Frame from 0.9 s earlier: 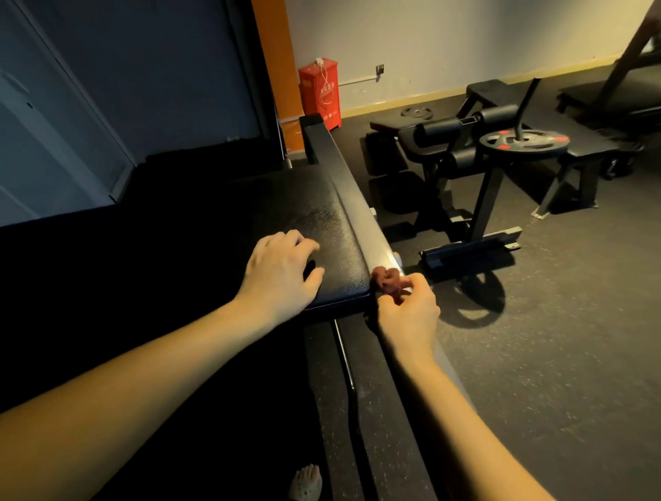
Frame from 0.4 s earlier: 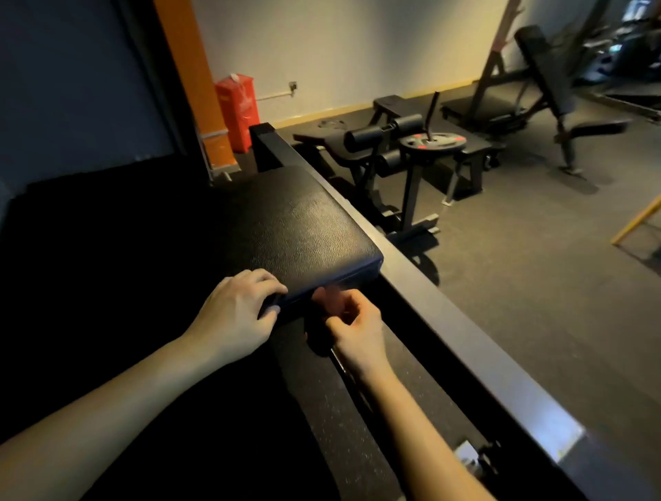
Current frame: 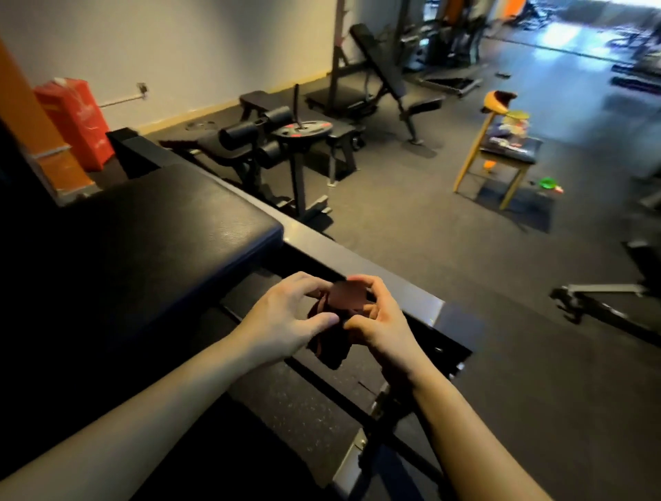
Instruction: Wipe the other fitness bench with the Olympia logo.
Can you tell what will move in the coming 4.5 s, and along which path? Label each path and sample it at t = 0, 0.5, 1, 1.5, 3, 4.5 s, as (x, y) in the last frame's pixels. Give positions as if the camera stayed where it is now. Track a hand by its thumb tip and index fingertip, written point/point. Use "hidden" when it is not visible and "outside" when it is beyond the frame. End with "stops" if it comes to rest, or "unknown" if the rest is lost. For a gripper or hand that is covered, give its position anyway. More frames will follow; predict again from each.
reddish-brown cloth: (337, 320) outside outside outside (627, 103) (510, 103)
left hand: (337, 315)/(336, 289) outside outside outside (621, 78)/(618, 83) (494, 95)/(496, 94)
right hand: (348, 329)/(342, 288) outside outside outside (643, 89)/(640, 98) (517, 99)/(518, 100)

